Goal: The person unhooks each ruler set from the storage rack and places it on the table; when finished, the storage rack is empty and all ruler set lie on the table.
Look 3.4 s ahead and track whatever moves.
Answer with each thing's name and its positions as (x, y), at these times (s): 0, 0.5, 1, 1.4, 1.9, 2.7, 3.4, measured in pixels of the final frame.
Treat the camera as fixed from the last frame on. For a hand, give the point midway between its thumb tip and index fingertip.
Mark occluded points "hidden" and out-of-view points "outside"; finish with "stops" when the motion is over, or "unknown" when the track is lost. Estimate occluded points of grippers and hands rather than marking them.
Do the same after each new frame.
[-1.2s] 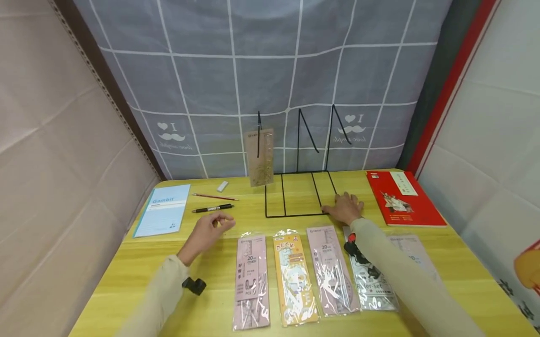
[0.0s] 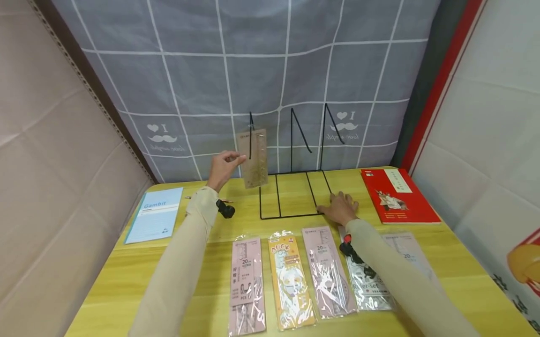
pale pink packaged ruler set: (252, 158) (255, 162) (256, 174) (258, 184) (259, 200) (231, 239) (202, 275)
left hand: (245, 157) (245, 161) (247, 172) (248, 182) (247, 198) (216, 236) (189, 264)

